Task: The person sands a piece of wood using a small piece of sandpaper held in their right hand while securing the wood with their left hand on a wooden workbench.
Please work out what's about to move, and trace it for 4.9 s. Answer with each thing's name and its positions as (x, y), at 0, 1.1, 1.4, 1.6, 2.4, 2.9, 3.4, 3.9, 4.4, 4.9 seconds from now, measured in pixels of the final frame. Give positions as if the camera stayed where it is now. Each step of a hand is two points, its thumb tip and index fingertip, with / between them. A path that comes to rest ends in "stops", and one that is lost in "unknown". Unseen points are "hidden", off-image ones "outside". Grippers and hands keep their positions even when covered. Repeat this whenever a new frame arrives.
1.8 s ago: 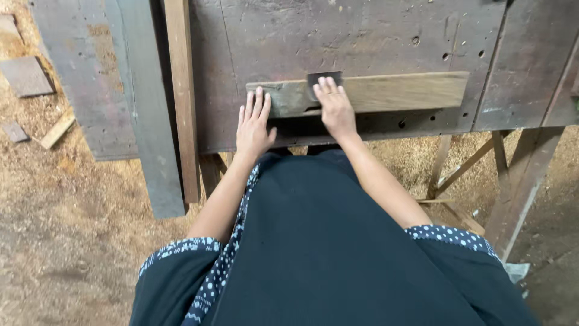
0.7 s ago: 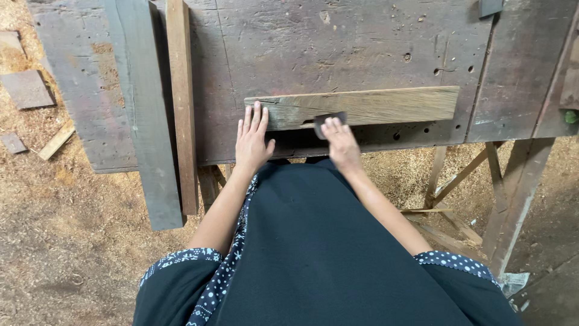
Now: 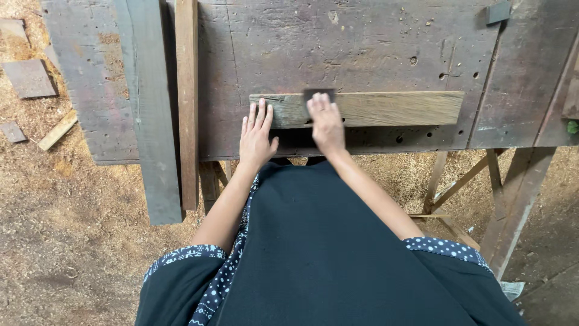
small dark sandpaper piece: (318, 98) (308, 105) (316, 99) (330, 106) (335, 104) (315, 108) (309, 112) (295, 120) (312, 123) (353, 118)
left hand: (275, 140)/(269, 105) (276, 136)/(272, 104) (275, 137)/(272, 104) (272, 138)/(274, 102) (272, 135)/(272, 102) (272, 134)/(272, 98) (261, 124)/(270, 98) (266, 131)/(275, 104) stops
right hand: (319, 116)/(312, 100) (311, 124)/(301, 110) (319, 117)/(309, 101) (332, 123)/(322, 108) (334, 120)/(328, 103) (315, 126)/(307, 109) (311, 129)/(304, 115) (299, 132)/(294, 124) (313, 135)/(308, 127) (341, 130)/(340, 121)

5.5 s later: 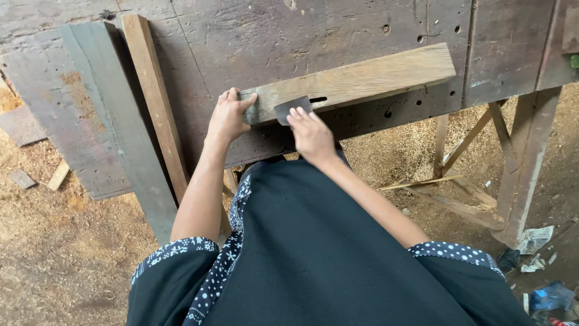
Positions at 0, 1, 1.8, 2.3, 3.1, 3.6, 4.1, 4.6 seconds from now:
small dark sandpaper piece: (293, 110) (325, 101) (328, 92) (347, 88) (353, 83) (309, 84) (332, 89) (333, 80)
left hand: (244, 128)/(256, 95) (244, 125)/(257, 94) (244, 124)/(255, 93) (247, 126)/(257, 93) (248, 130)/(259, 98) (252, 130)/(264, 99) (249, 135)/(263, 104) (259, 133)/(255, 104)
right hand: (296, 125)/(293, 116) (325, 115)/(324, 106) (329, 103)/(326, 95) (336, 101)/(335, 93) (342, 94)/(339, 88) (309, 93)/(308, 88) (331, 105)/(327, 97) (333, 91)/(329, 84)

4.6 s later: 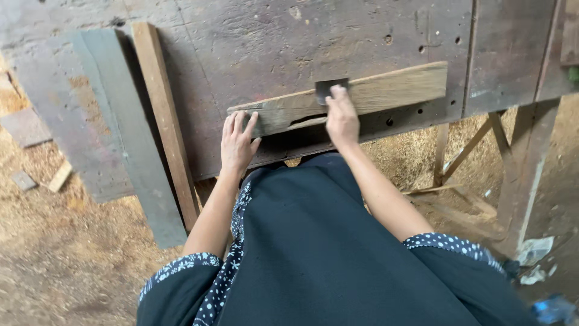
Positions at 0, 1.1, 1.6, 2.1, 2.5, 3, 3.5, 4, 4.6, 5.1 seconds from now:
wooden plank with a slot: (339, 100) (336, 101) (336, 95) (334, 97) (333, 99) (340, 101) (333, 100) (335, 102) (333, 103) (330, 107)
small dark sandpaper piece: (332, 91) (275, 103) (268, 114) (311, 92) (311, 99) (366, 94) (333, 96) (320, 106) (323, 97) (350, 98)
left hand: (259, 140)/(256, 113) (254, 128)/(249, 109) (251, 128)/(245, 106) (254, 131)/(245, 107) (255, 137)/(245, 96) (258, 138)/(249, 98) (263, 142)/(254, 100) (257, 136)/(255, 99) (251, 140)/(251, 100) (280, 142)/(274, 93)
right hand: (331, 101)/(328, 95) (281, 126)/(272, 105) (280, 124)/(270, 108) (307, 108)/(301, 93) (309, 117)/(300, 101) (353, 103)/(355, 91) (325, 109)/(325, 93) (317, 117)/(315, 105) (320, 112)/(313, 97) (343, 111)/(344, 93)

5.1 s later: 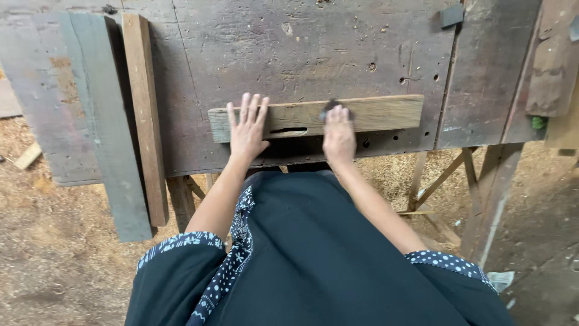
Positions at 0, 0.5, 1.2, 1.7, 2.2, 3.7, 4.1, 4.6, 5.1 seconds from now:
wooden plank with a slot: (317, 118) (332, 113) (323, 115) (318, 121) (320, 124) (300, 73) (318, 67) (313, 109) (266, 133)
small dark sandpaper piece: (336, 111) (333, 124) (364, 117) (328, 113) (336, 71) (336, 64) stops
left hand: (266, 146)/(264, 98) (295, 138)/(298, 95) (315, 136)/(329, 95) (280, 140)/(288, 101) (279, 142)/(286, 107) (338, 137)/(290, 110) (310, 117)/(289, 71) (284, 143)/(290, 92) (232, 156)/(247, 116)
right hand: (329, 122)/(331, 105) (332, 138)/(329, 120) (351, 131)/(352, 120) (322, 145)/(320, 104) (324, 89)/(329, 65) (285, 83)/(320, 40) (311, 43)/(348, 48) (343, 129)/(337, 71) (296, 151)/(292, 112)

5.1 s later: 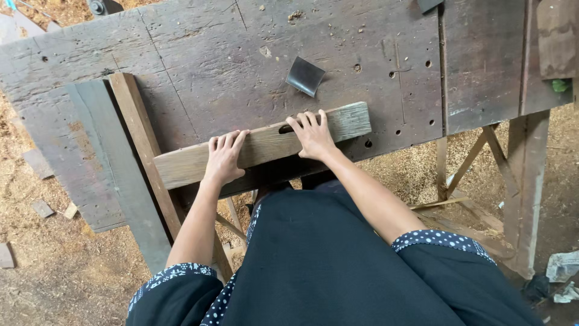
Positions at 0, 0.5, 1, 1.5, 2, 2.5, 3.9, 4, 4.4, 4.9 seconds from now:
wooden plank with a slot: (267, 144) (271, 154) (265, 157) (268, 154) (269, 152) (273, 151) (259, 152) (262, 151) (263, 152) (269, 148)
small dark sandpaper piece: (306, 76) (309, 77) (344, 123) (356, 125) (363, 130) (354, 123) (351, 120) (368, 108) (363, 113) (359, 134)
left hand: (239, 171)/(245, 131) (239, 181)/(245, 143) (277, 170)/(274, 140) (279, 168)/(277, 140) (281, 166)/(280, 139) (284, 164)/(283, 136) (295, 157)/(289, 129) (297, 155)/(285, 127) (298, 154)/(285, 126) (296, 162)/(287, 126)
right hand: (300, 156)/(289, 119) (299, 92)/(297, 82) (318, 136)/(319, 119) (333, 134)/(331, 126) (350, 132)/(349, 121) (337, 132)/(341, 117) (340, 129)/(334, 113) (343, 122)/(343, 105) (339, 128)/(338, 112) (350, 143)/(343, 126)

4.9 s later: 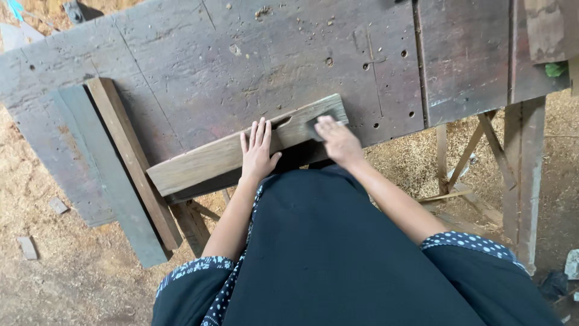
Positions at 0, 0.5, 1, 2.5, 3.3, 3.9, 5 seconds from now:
small dark sandpaper piece: (323, 125) (335, 117) (297, 134) (334, 119) (341, 114) (330, 130) (353, 120)
right hand: (331, 135)/(323, 119) (329, 128)/(327, 112) (305, 138)/(298, 128) (331, 128)/(327, 111) (332, 124)/(335, 109) (331, 137)/(328, 121) (342, 129)/(342, 117)

